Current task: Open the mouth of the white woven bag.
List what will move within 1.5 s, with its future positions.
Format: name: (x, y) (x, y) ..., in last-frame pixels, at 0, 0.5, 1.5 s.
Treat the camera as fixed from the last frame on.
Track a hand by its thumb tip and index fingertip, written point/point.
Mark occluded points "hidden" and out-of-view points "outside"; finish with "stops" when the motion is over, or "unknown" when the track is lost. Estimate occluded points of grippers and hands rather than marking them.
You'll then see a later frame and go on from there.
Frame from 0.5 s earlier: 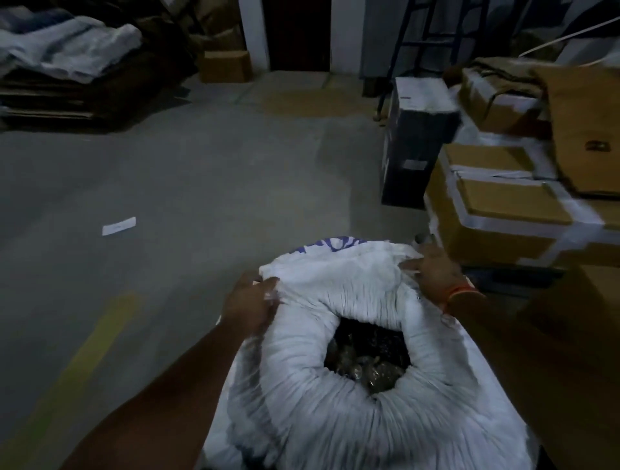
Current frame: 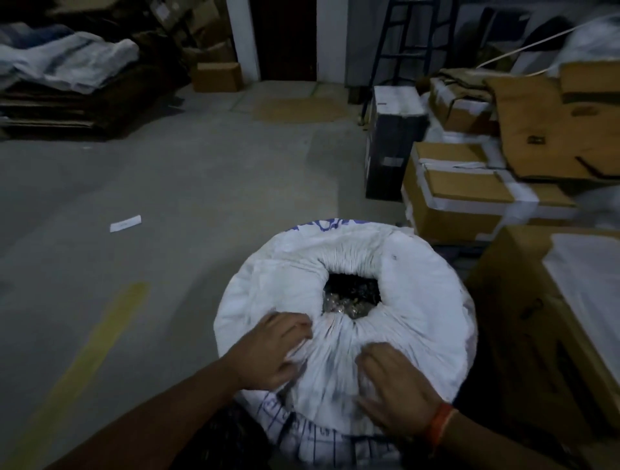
white woven bag: (346, 325) (345, 337) (353, 333)
left hand: (298, 363)/(310, 333) (308, 391)/(324, 360) (299, 264)/(304, 255)
right hand: (355, 390)/(360, 361) (422, 430)/(389, 396) (438, 280)/(433, 274)

